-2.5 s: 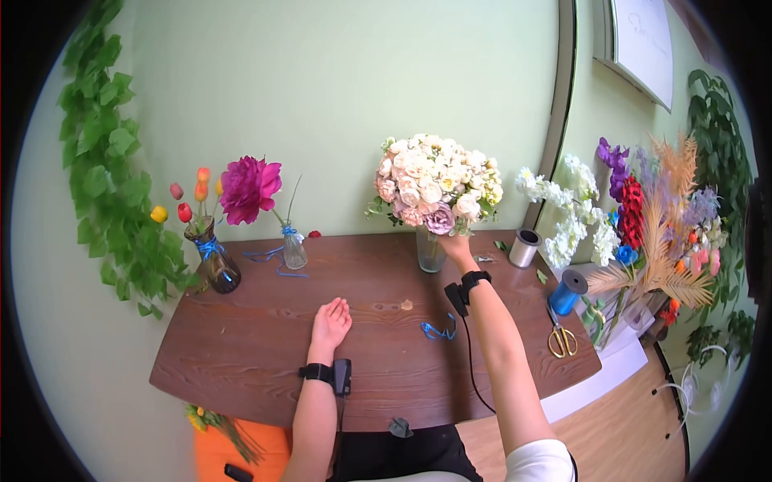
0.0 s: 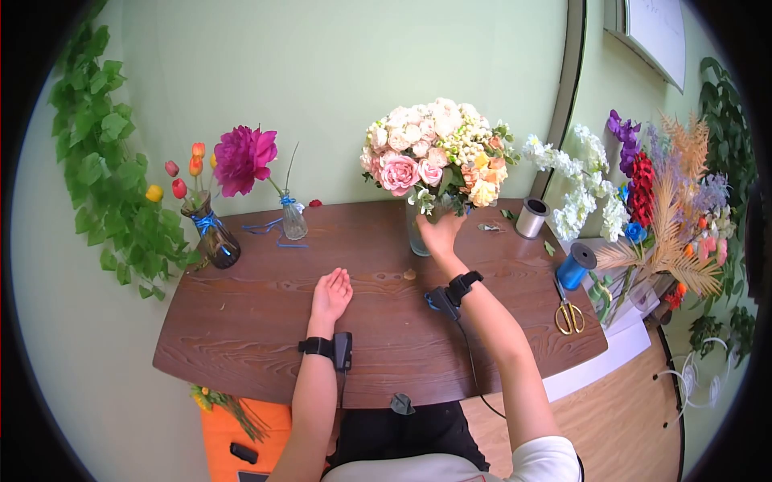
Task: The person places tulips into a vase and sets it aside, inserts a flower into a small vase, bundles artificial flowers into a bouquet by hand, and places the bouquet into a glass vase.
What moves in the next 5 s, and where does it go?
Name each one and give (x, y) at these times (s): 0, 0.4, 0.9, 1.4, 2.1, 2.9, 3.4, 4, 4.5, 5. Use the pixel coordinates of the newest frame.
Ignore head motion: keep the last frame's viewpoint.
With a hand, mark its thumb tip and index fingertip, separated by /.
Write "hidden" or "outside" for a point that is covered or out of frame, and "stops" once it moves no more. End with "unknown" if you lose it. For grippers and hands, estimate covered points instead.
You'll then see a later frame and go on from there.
right hand: (420, 214)/(451, 203) (441, 215)/(456, 204) (469, 111)/(465, 103) (427, 137)/(424, 124) (417, 124)/(421, 118) (424, 112)/(422, 109) (415, 108)/(419, 104) (413, 112)/(390, 116) (411, 111)/(393, 107) (413, 112)/(403, 112)

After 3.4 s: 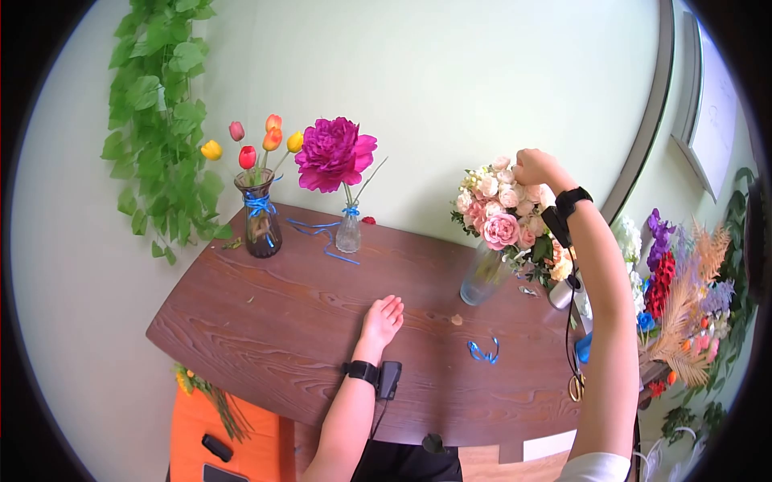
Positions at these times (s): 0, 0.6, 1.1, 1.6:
right hand: (522, 170)/(523, 167) (521, 174)/(498, 169) (519, 172)/(502, 161) (518, 172)/(507, 168)

